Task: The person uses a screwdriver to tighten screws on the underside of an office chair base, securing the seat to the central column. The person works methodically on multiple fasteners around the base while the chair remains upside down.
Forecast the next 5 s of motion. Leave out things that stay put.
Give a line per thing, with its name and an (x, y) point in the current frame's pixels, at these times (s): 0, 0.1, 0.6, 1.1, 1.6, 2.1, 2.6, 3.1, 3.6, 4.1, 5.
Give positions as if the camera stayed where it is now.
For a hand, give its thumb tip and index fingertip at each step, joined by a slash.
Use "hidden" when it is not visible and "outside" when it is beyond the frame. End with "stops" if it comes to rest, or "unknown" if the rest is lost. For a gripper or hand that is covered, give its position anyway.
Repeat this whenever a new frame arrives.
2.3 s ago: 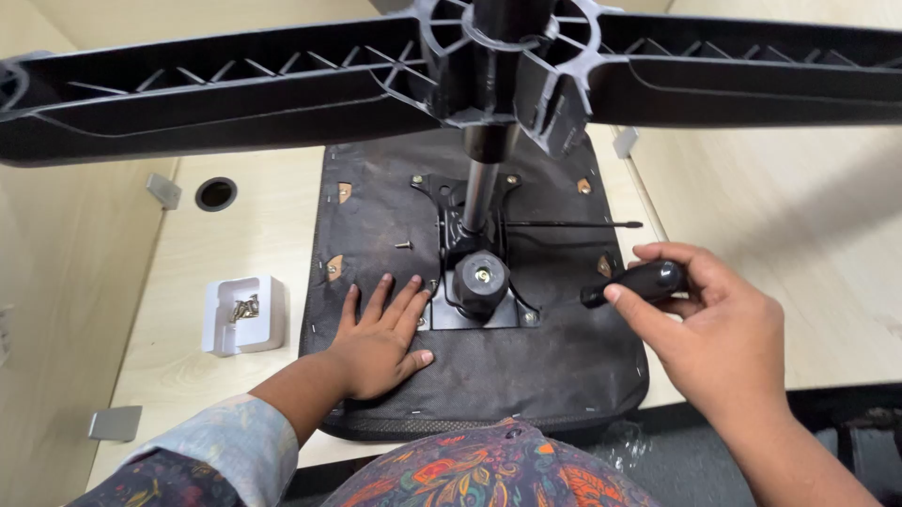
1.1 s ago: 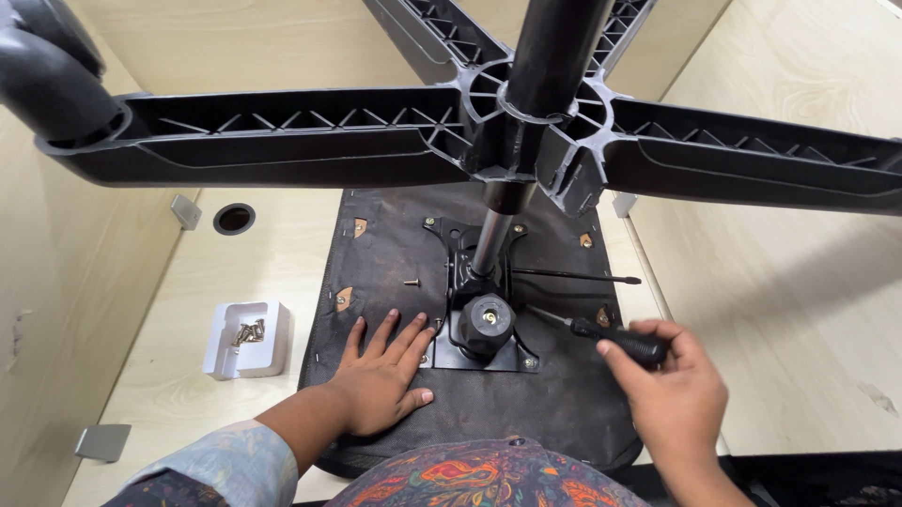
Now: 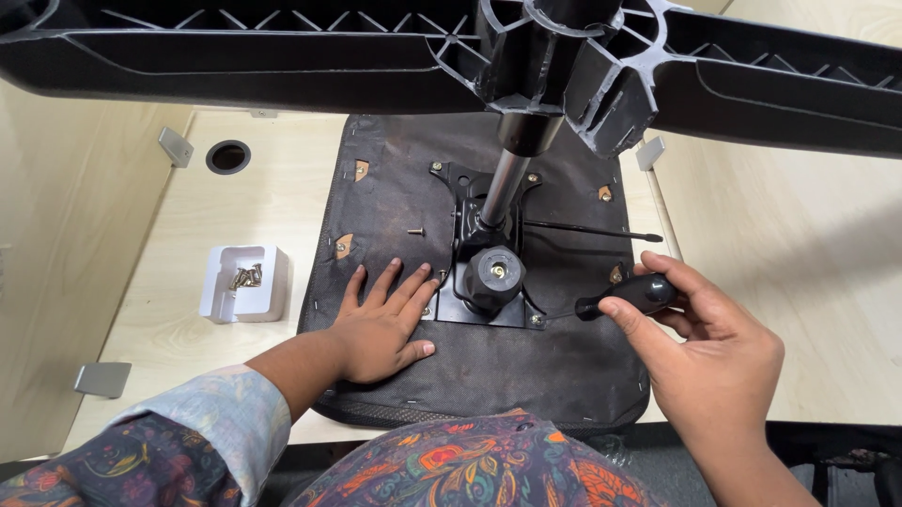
black-handled screwdriver: (615, 300) (611, 301) (599, 295) (593, 285) (591, 289) (598, 295) (602, 294) (595, 293) stops
right hand: (613, 306)/(649, 254) (609, 307)/(643, 258) (604, 295)/(624, 253) (615, 284)/(628, 243) (618, 280)/(611, 247) (627, 283)/(627, 252) (634, 287)/(632, 256) (616, 284)/(629, 255) (618, 287)/(625, 253) (629, 295)/(636, 259) (617, 298)/(621, 256)

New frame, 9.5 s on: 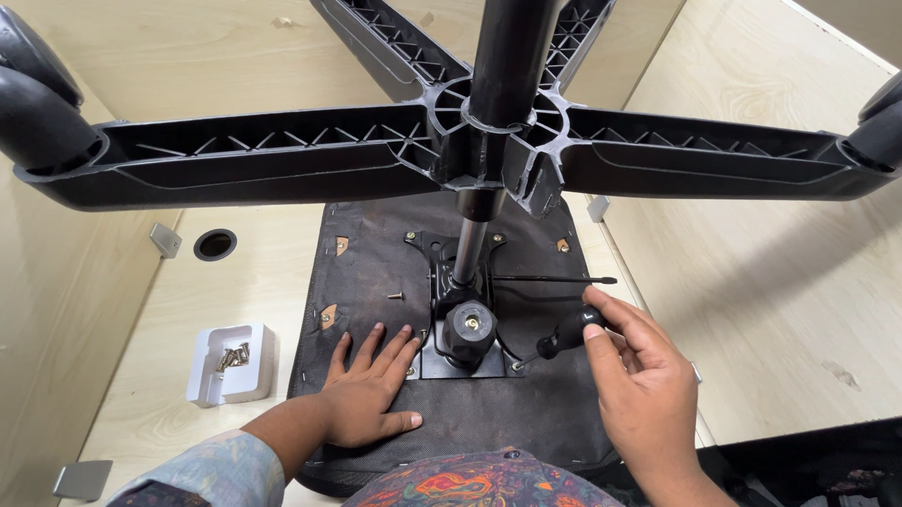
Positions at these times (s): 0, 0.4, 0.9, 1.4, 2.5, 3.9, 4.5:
right hand: (588, 332)/(590, 295) (584, 335)/(584, 300) (580, 333)/(581, 302) (584, 332)/(586, 302) (573, 338)/(573, 304) (581, 322)/(584, 285) (572, 321)/(582, 285)

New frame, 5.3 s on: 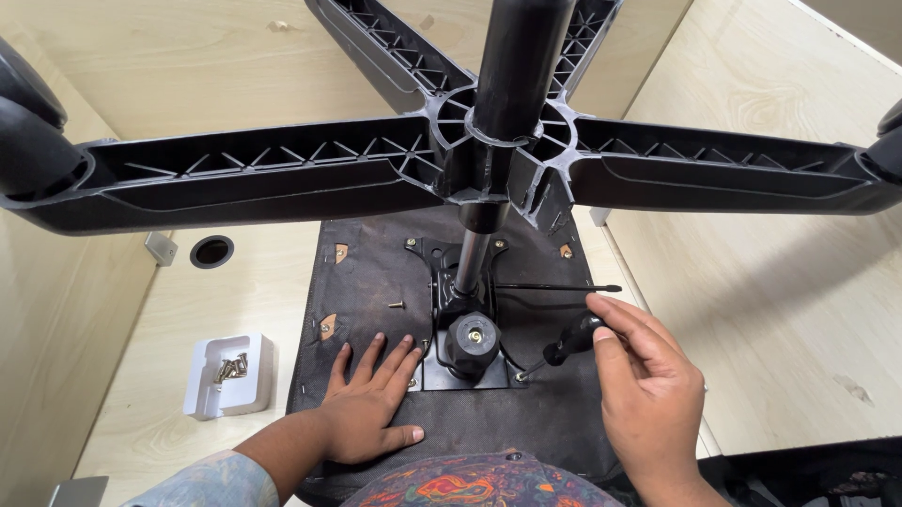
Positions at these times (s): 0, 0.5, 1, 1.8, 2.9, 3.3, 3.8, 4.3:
right hand: (595, 335)/(591, 306) (587, 337)/(593, 305) (581, 345)/(588, 308) (600, 342)/(595, 307) (589, 343)/(596, 307) (582, 346)/(591, 307) (588, 341)/(596, 305) (582, 349)/(593, 311)

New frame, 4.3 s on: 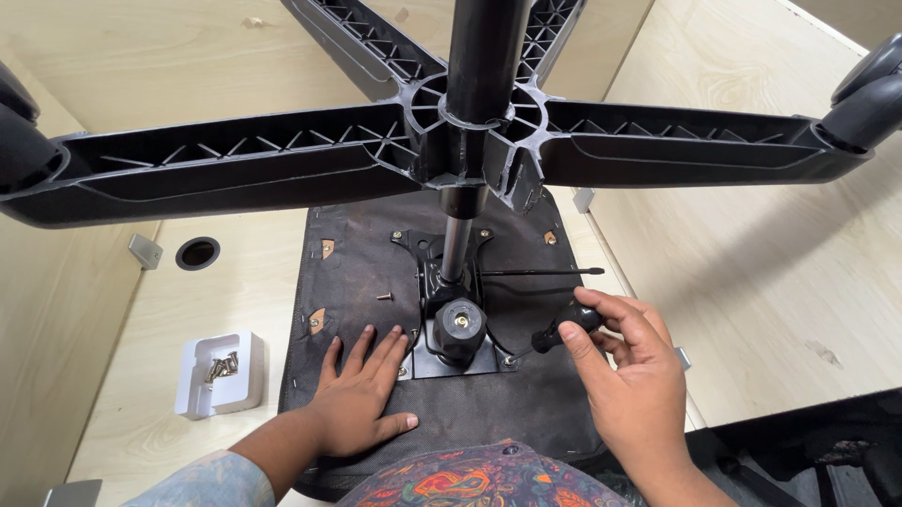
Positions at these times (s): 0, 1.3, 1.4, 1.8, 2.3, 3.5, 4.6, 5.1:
black-handled screwdriver: (554, 335) (639, 321) (643, 320) (662, 323) (670, 324) stops
left hand: (413, 424)/(397, 336) (517, 358)/(510, 368) (522, 363)/(520, 370) (522, 358)/(524, 354) (520, 371)/(525, 364) (515, 370)/(526, 365) (515, 359)/(518, 363) (515, 361)/(519, 365)
right hand: (567, 330)/(577, 293) (660, 331)/(695, 294) (664, 332)/(699, 294) (683, 335)/(722, 299) stops

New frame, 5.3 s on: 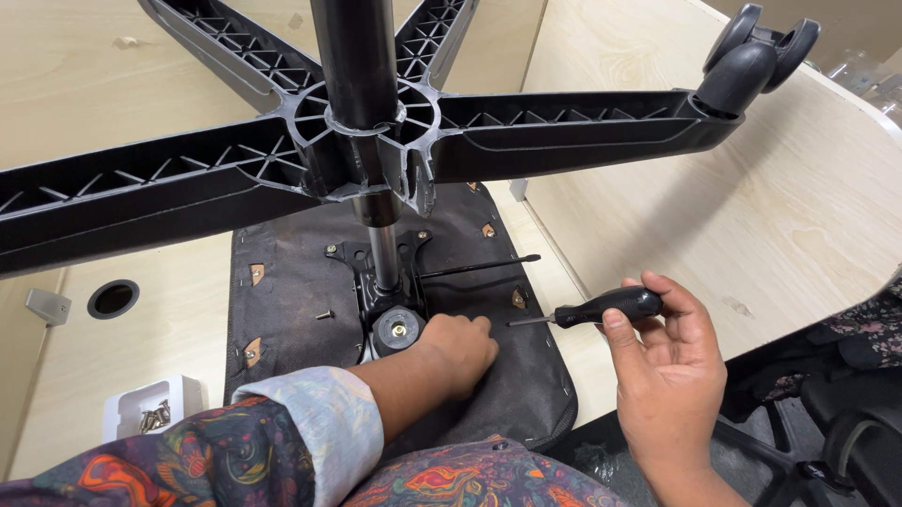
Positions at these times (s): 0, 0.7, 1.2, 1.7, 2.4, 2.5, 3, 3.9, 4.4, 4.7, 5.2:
left hand: (464, 377)/(477, 359) (465, 367)/(472, 366) (465, 366)/(472, 367) (464, 366)/(469, 367) (473, 366)/(477, 365) (477, 363)/(480, 359) (473, 374)/(482, 371) (475, 362)/(477, 359) (460, 370)/(466, 371) (462, 366)/(464, 364) (472, 365)/(476, 360)

